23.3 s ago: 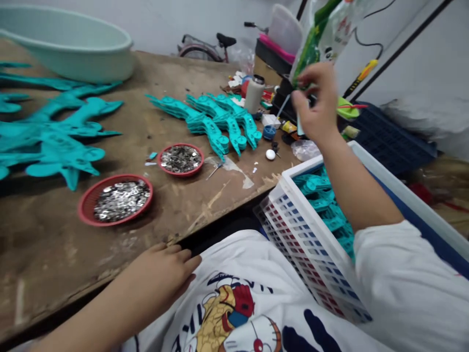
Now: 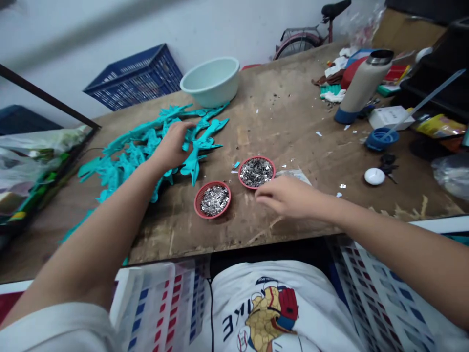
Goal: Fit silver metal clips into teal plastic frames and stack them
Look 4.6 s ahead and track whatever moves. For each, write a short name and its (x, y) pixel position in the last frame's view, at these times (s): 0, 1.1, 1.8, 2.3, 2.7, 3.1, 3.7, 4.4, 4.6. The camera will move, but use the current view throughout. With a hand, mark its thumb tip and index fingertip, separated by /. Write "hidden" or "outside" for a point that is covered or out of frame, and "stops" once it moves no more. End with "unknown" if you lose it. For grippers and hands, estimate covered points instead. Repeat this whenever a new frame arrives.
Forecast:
teal plastic frame: (183, 144) (260, 220) (252, 222) (243, 221) stops
left hand: (191, 136)/(193, 127) (243, 234)/(257, 227) (243, 246)/(255, 239) (222, 203)/(226, 202) (220, 192)/(223, 197) (233, 200)/(237, 199) (248, 216)/(244, 212) (248, 213)/(234, 206) (250, 213)/(233, 207)
right hand: (256, 201)/(259, 206) (268, 184)/(267, 184) (266, 160)/(268, 162) (267, 162)/(266, 161) (266, 187)/(265, 188) (267, 214)/(269, 215) (270, 211)/(269, 214) (251, 212)/(249, 210) (241, 214)/(241, 214)

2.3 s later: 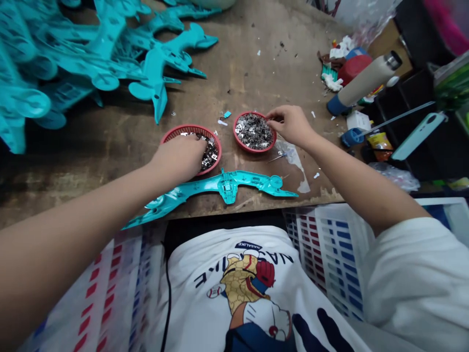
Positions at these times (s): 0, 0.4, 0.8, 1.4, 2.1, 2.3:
left hand: (200, 158)/(204, 158) (208, 140)/(206, 150) (228, 156)/(231, 156) (246, 179)/(239, 173) (252, 174)/(232, 163) (259, 175)/(232, 164)
right hand: (267, 122)/(263, 121) (267, 150)/(262, 151) (256, 180)/(258, 181) (260, 178)/(258, 180) (249, 174)/(244, 172) (243, 175)/(242, 175)

